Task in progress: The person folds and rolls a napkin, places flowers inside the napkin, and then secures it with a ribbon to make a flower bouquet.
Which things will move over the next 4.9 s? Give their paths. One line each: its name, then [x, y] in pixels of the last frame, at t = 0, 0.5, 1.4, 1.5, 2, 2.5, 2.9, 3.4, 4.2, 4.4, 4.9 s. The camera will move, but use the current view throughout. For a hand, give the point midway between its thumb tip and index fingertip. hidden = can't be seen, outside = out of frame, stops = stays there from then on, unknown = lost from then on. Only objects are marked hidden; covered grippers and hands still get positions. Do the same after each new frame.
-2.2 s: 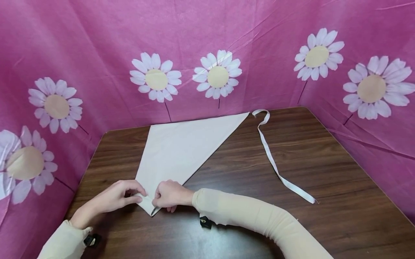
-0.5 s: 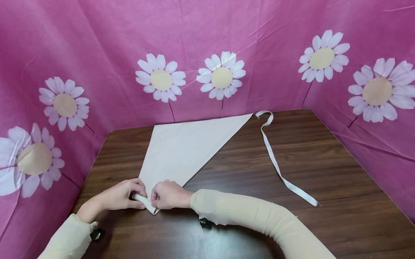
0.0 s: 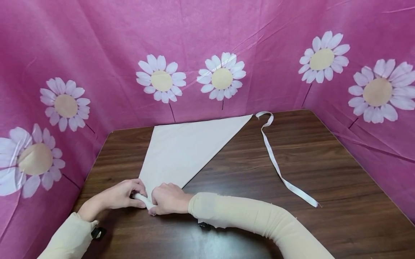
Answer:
left hand: [147, 206] [145, 199] [148, 203] [149, 202] [150, 201] [154, 193] [154, 194] [157, 194] [164, 191] [164, 187] [165, 196]
right hand: [157, 214] [161, 208] [158, 210] [160, 207] [163, 202] [161, 200] [164, 195] [169, 196] [176, 204] [180, 202] [181, 200]

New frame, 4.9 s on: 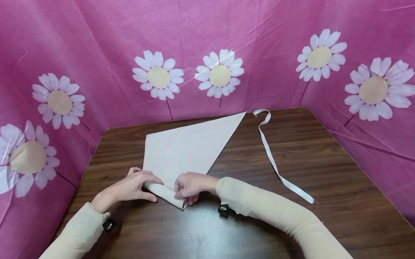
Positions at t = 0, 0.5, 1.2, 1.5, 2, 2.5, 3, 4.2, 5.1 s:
white cloth napkin: [185, 156] [185, 156] [185, 156] [185, 156] [185, 155] [186, 156] [188, 156] [191, 157] [199, 162]
left hand: [162, 194] [162, 191] [165, 185] [169, 189] [171, 185] [172, 184] [174, 185] [179, 179] [188, 195]
right hand: [179, 199] [174, 200] [179, 196] [182, 194] [177, 193] [182, 191] [189, 188] [194, 190] [209, 198]

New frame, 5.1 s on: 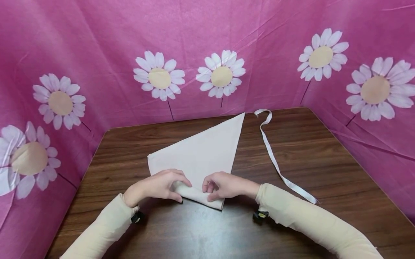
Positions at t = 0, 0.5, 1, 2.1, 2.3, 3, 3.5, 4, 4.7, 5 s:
white cloth napkin: [201, 163] [205, 164] [207, 165] [213, 168] stops
left hand: [190, 196] [196, 196] [200, 196] [213, 205] [215, 203] [221, 201] [218, 199] [215, 196] [216, 193] [217, 192]
right hand: [211, 199] [221, 199] [223, 202] [242, 194] [243, 196] [250, 197] [250, 183] [262, 192] [257, 183] [256, 180]

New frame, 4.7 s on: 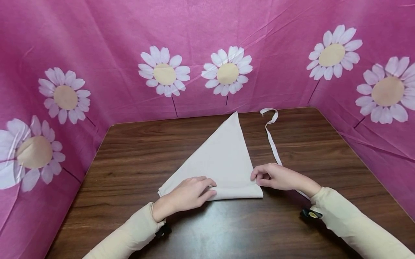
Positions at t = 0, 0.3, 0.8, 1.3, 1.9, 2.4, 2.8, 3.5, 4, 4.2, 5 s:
left hand: [219, 192] [220, 191] [220, 198] [218, 192] [215, 182] [213, 177] [211, 176] [216, 181] [215, 182] [215, 180] [218, 174]
right hand: [261, 184] [260, 180] [256, 198] [252, 181] [251, 175] [251, 178] [248, 185] [247, 176] [247, 173] [249, 170] [253, 170]

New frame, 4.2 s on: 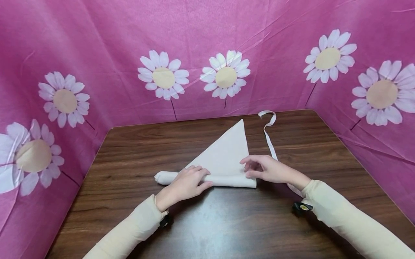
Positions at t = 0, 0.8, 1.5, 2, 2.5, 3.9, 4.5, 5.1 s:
right hand: [248, 172] [252, 171] [251, 175] [245, 171] [242, 166] [240, 166] [239, 166] [241, 172]

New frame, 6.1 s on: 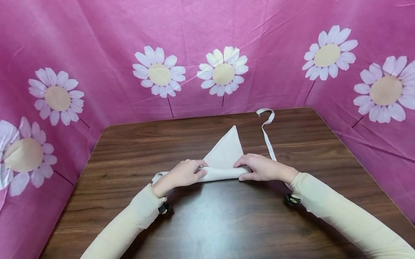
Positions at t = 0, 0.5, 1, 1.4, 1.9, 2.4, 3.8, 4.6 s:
white cloth napkin: [217, 165] [218, 167] [219, 170] [219, 169] [218, 168] [218, 168] [215, 171] [214, 173]
left hand: [211, 171] [214, 174] [215, 179] [214, 173] [216, 179] [217, 176] stops

